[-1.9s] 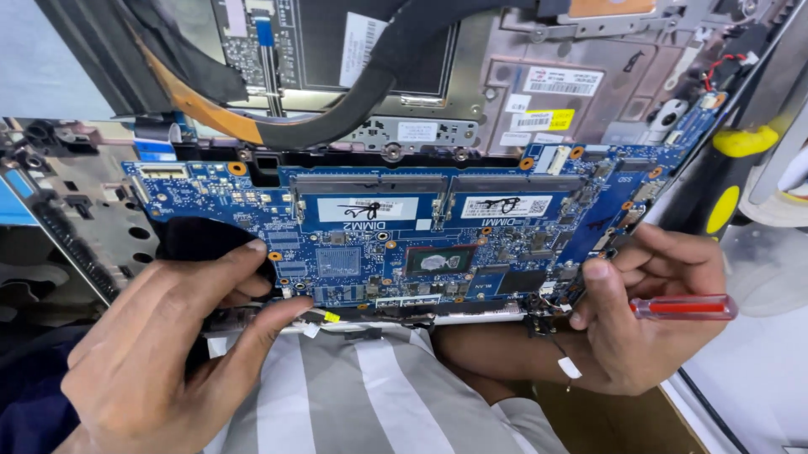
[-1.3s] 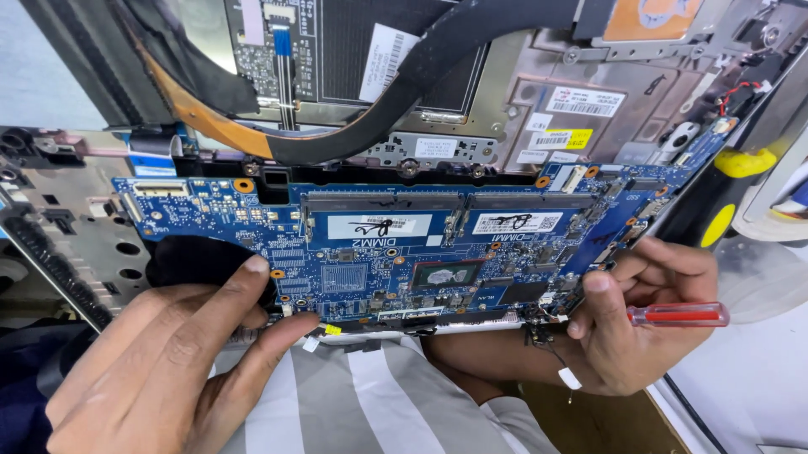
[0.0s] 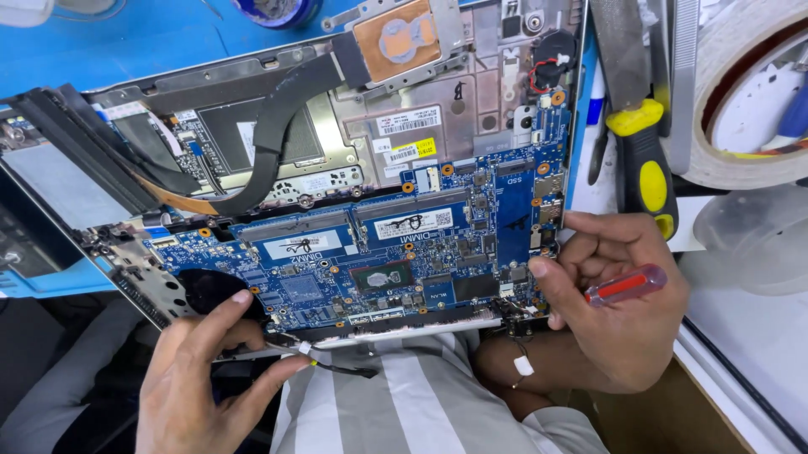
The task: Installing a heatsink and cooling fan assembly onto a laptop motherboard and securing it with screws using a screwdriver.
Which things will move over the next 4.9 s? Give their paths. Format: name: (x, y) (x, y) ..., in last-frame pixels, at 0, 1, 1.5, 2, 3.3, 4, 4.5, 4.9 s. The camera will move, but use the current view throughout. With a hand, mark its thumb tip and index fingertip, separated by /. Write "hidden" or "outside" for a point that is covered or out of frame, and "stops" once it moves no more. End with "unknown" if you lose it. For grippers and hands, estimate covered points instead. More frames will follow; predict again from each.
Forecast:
red-handled screwdriver: (593, 296) (626, 257) (631, 250) (473, 418) (384, 395) (397, 359) stops
black cable with yellow tag: (313, 363) (293, 358) (300, 359) (288, 372) (307, 325) (315, 311) (313, 308) (309, 308)
left hand: (299, 362)/(241, 291) (273, 337)/(241, 302) (258, 357)/(245, 346) (254, 368)/(235, 348) (245, 334)/(259, 340) (249, 331)/(255, 333) (248, 324)/(247, 333) (235, 330)/(237, 336)
right hand: (535, 261)/(571, 228) (560, 284)/(549, 248) (653, 305)/(642, 237) (434, 407)/(427, 355) (338, 336)/(338, 332) (365, 316)/(350, 318) (356, 311)/(350, 316) (361, 310)/(352, 314)

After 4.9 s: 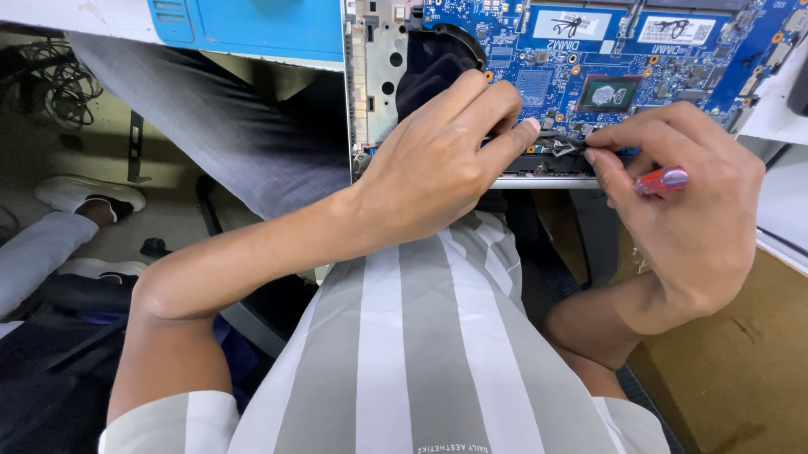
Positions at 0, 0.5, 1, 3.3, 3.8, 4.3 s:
red-handled screwdriver: (644, 185) (646, 186) (639, 182) hidden hidden (788, 212)
black heatsink with curved heat pipe: outside outside outside outside outside (610, 13)
black cable with yellow tag: (543, 135) (543, 136) (548, 135) (514, 150) stops
left hand: (510, 119)/(512, 126) (520, 124)/(499, 128) (507, 129)/(529, 120) (525, 212)/(542, 86) outside outside

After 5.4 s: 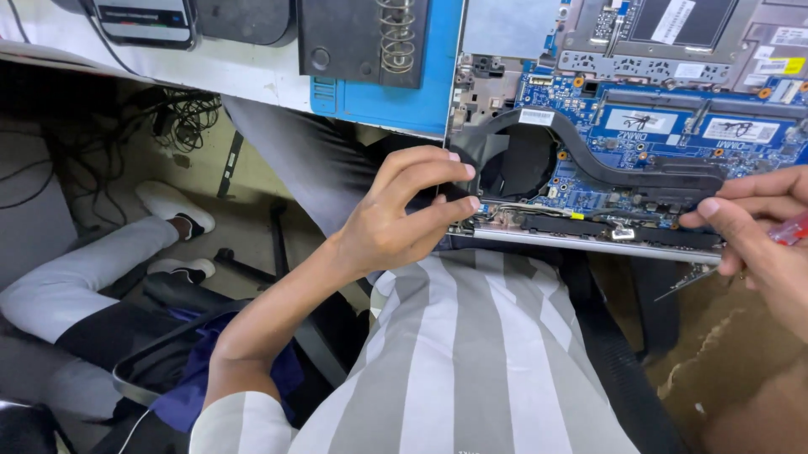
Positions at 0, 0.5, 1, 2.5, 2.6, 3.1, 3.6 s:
red-handled screwdriver: (764, 242) (781, 238) (775, 229) (769, 211) (767, 207) (762, 210) (772, 210)
left hand: (447, 193)/(475, 200) (460, 205)/(482, 178) (479, 204)/(488, 146) (477, 187)/(475, 122) (477, 187)/(474, 121) (479, 191)/(477, 122) (515, 223)/(499, 138)
right hand: (707, 197)/(727, 192) (703, 196)/(719, 203) (698, 196)/(709, 209) (686, 191)/(711, 206) (683, 190)/(709, 205) (684, 189)/(707, 191) (680, 188)/(708, 196)

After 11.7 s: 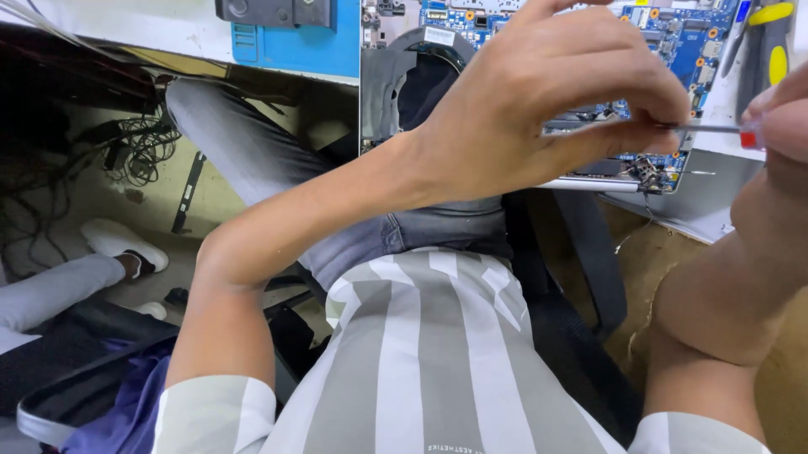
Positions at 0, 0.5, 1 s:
red-handled screwdriver: (745, 132) (719, 132) hidden
left hand: (672, 142)/(673, 120) (671, 133)/(691, 122) (661, 127)/(685, 134)
right hand: (789, 134)/(753, 135) (724, 212)/(717, 149) unknown

